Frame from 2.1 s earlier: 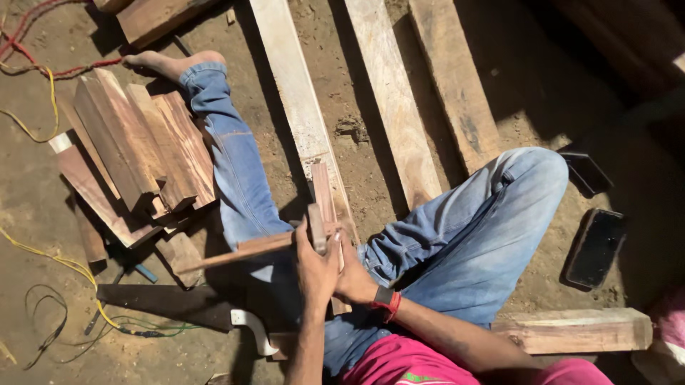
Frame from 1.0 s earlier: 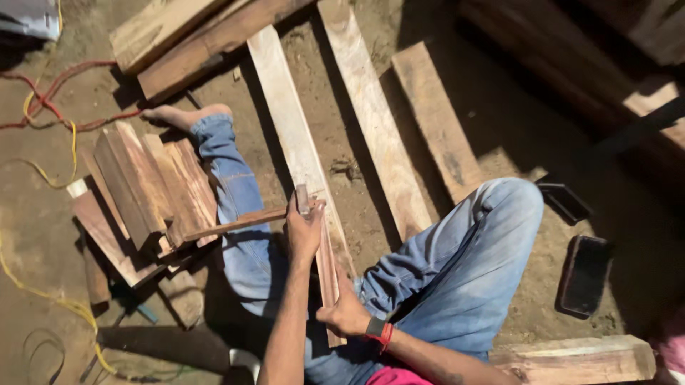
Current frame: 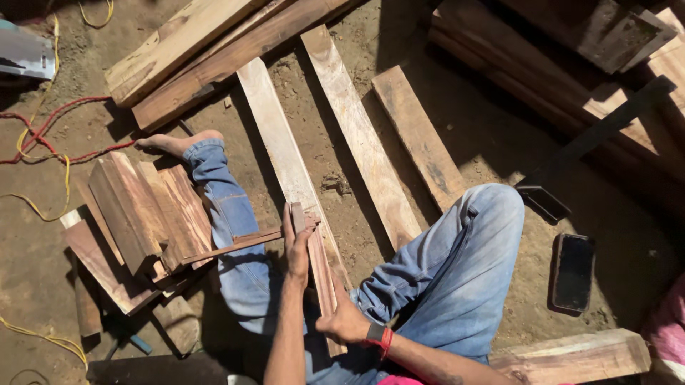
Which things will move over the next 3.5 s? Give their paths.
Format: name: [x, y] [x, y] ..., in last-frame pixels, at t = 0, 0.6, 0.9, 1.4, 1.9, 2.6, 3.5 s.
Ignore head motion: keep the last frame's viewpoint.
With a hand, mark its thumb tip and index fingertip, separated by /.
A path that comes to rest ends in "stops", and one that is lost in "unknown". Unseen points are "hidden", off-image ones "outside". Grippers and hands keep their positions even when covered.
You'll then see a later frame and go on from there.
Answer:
wooden marking gauge: [275, 233] [277, 256] [282, 268] [270, 211] [260, 222] [303, 283] [279, 304]
short brown wooden block: [323, 283] [324, 282] [324, 282] [323, 277] [307, 251] [346, 235] [329, 256]
left hand: [311, 220]/[289, 196] [317, 250]/[297, 226] [323, 261]/[299, 234] [310, 188]/[286, 176] [266, 238]/[266, 216] [345, 275]/[329, 256] [338, 299]/[298, 278]
right hand: [322, 323]/[329, 270] [324, 328]/[333, 267] [321, 329]/[328, 266] [318, 321]/[327, 265] [316, 257]/[317, 212] [355, 252]/[334, 263] [344, 272]/[326, 283]

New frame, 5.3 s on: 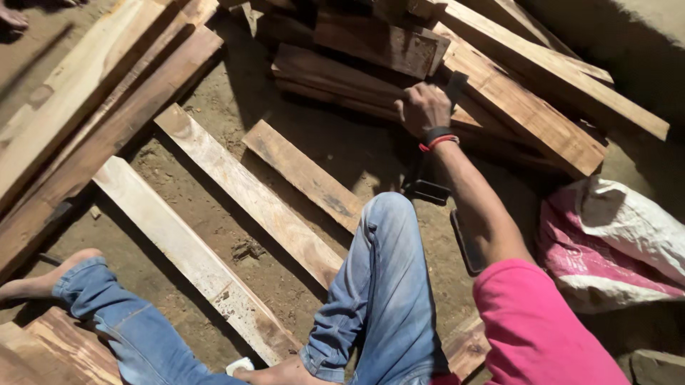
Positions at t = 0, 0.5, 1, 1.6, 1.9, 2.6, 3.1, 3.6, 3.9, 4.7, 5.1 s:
wooden marking gauge: hidden hidden hidden outside outside outside outside outside [248, 373] [239, 341] [235, 334]
short reddish wooden block: [348, 77] [356, 69] [291, 207] [274, 281] [279, 282] [277, 293] [274, 296] [267, 290] stops
right hand: [398, 102]/[406, 83] [380, 88]/[384, 58] [343, 214]/[308, 236] [324, 314]/[323, 326] [326, 336]/[336, 334] [303, 313]/[306, 286] [304, 297]/[271, 321] [293, 293]/[280, 292] [281, 290]/[266, 307] [285, 297]/[268, 316] [287, 300]/[267, 316]

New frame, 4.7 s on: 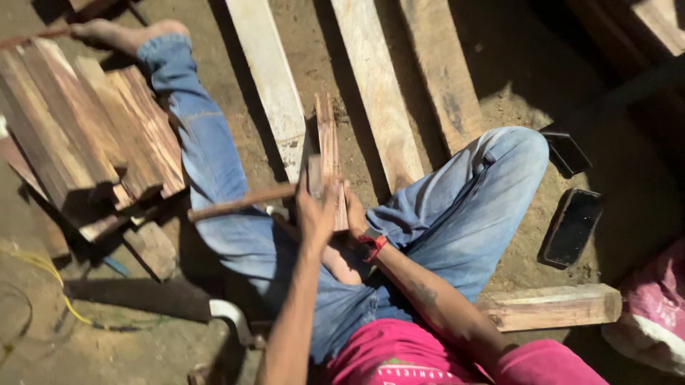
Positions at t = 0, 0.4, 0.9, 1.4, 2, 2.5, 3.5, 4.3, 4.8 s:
wooden marking gauge: [292, 190] [291, 183] [291, 182] [292, 184] [293, 214] [299, 235] [263, 224] [261, 170] [253, 156]
short reddish wooden block: [330, 160] [330, 162] [330, 159] [330, 158] [329, 157] [330, 158] [307, 200] [322, 222] [317, 225]
left hand: [339, 193]/[319, 175] [338, 184]/[318, 168] [337, 173]/[318, 155] [329, 174]/[310, 144] [341, 206]/[313, 184] [344, 232]/[317, 210] [322, 223]/[279, 197] [302, 165]/[283, 149] [299, 147]/[284, 137]
right hand: [344, 175]/[321, 183] [344, 178]/[319, 182] [343, 172]/[318, 177] [342, 167]/[319, 170] [341, 169]/[317, 177] [341, 168]/[319, 178] [325, 211]/[304, 214] [318, 182]/[297, 190] [318, 187]/[297, 193]

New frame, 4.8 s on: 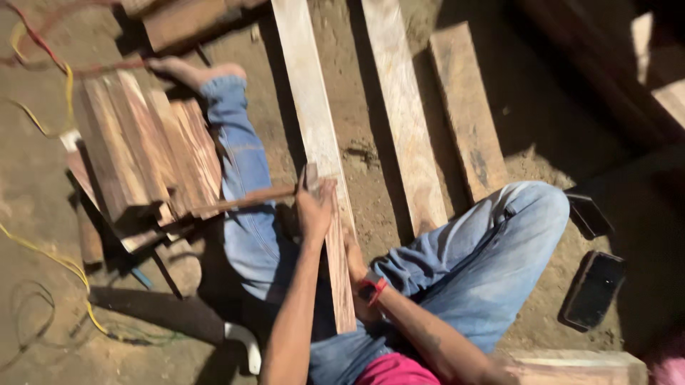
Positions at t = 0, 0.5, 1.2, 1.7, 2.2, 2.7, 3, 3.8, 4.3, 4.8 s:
wooden marking gauge: [289, 190] [287, 201] [297, 244] [293, 218] [294, 197] [292, 189] [299, 238] [266, 178] [307, 228] [316, 261]
short reddish wooden block: [338, 260] [337, 251] [344, 255] [341, 253] [344, 254] [346, 256] [347, 255] [326, 202] [366, 184] [359, 194]
left hand: [333, 186]/[318, 175] [317, 185]/[310, 175] [342, 229]/[314, 209] [337, 209]/[312, 191] [338, 191]/[311, 170] [337, 175]/[310, 155] [342, 209]/[311, 187] [263, 183]/[274, 161] [335, 214]/[321, 199] [352, 258]/[333, 240]
right hand: [343, 223]/[321, 227] [343, 216]/[321, 219] [345, 221]/[324, 226] [341, 216]/[321, 223] [345, 212]/[321, 224] [345, 220]/[325, 221] [342, 218]/[323, 221] [355, 173]/[334, 190] [377, 182]/[362, 176] [369, 203]/[344, 214]

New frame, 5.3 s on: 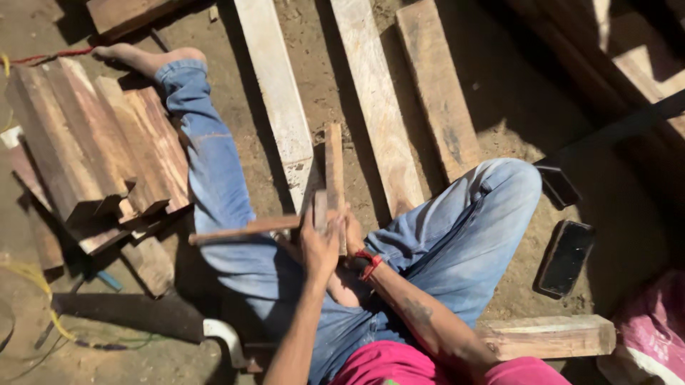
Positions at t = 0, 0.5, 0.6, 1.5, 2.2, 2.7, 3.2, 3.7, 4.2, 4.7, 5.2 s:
wooden marking gauge: [298, 221] [297, 197] [295, 199] [299, 182] [298, 228] [265, 229] [255, 236] [266, 235] [270, 248] [255, 174] [267, 220]
short reddish wooden block: [335, 187] [335, 187] [335, 188] [339, 190] [338, 185] [314, 225] [303, 240] [312, 235] stops
left hand: [338, 221]/[318, 203] [338, 203]/[327, 191] [340, 201]/[331, 191] [330, 186]/[318, 156] [335, 222]/[320, 192] [320, 230]/[279, 206] [294, 224]/[278, 206] [308, 219]/[285, 204] [314, 226]/[293, 207] [296, 161]/[281, 147] [302, 210]/[281, 182]
right hand: [345, 192]/[322, 205] [344, 192]/[321, 200] [345, 193]/[322, 198] [339, 193]/[322, 195] [335, 197]/[324, 192] [326, 220]/[306, 223] [306, 243]/[312, 215] [314, 250]/[315, 219] [316, 253]/[317, 222] [314, 253]/[317, 218] [319, 258]/[315, 231]

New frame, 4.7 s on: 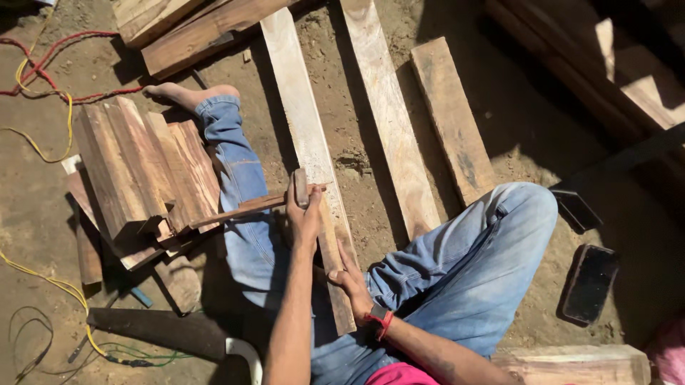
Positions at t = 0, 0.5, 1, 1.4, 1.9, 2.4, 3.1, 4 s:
wooden marking gauge: [280, 199] [290, 243] [294, 245] [295, 226] [279, 199] [286, 284] [113, 198] [155, 178]
short reddish wooden block: [333, 262] [336, 260] [338, 259] [342, 258] [339, 256] [318, 247] [155, 158] [155, 158]
left hand: [319, 187]/[305, 174] [324, 234]/[304, 207] [331, 236]/[309, 209] [332, 221]/[310, 192] [321, 185]/[295, 167] [343, 272]/[293, 247] [170, 189]/[90, 185] [198, 172]/[132, 157]
right hand: [335, 276]/[337, 241] [340, 280]/[335, 254] [347, 279]/[336, 262] [347, 267]/[334, 267] [354, 256]/[330, 268] [366, 232]/[339, 227] [412, 210]/[411, 188] [413, 200]/[407, 186]

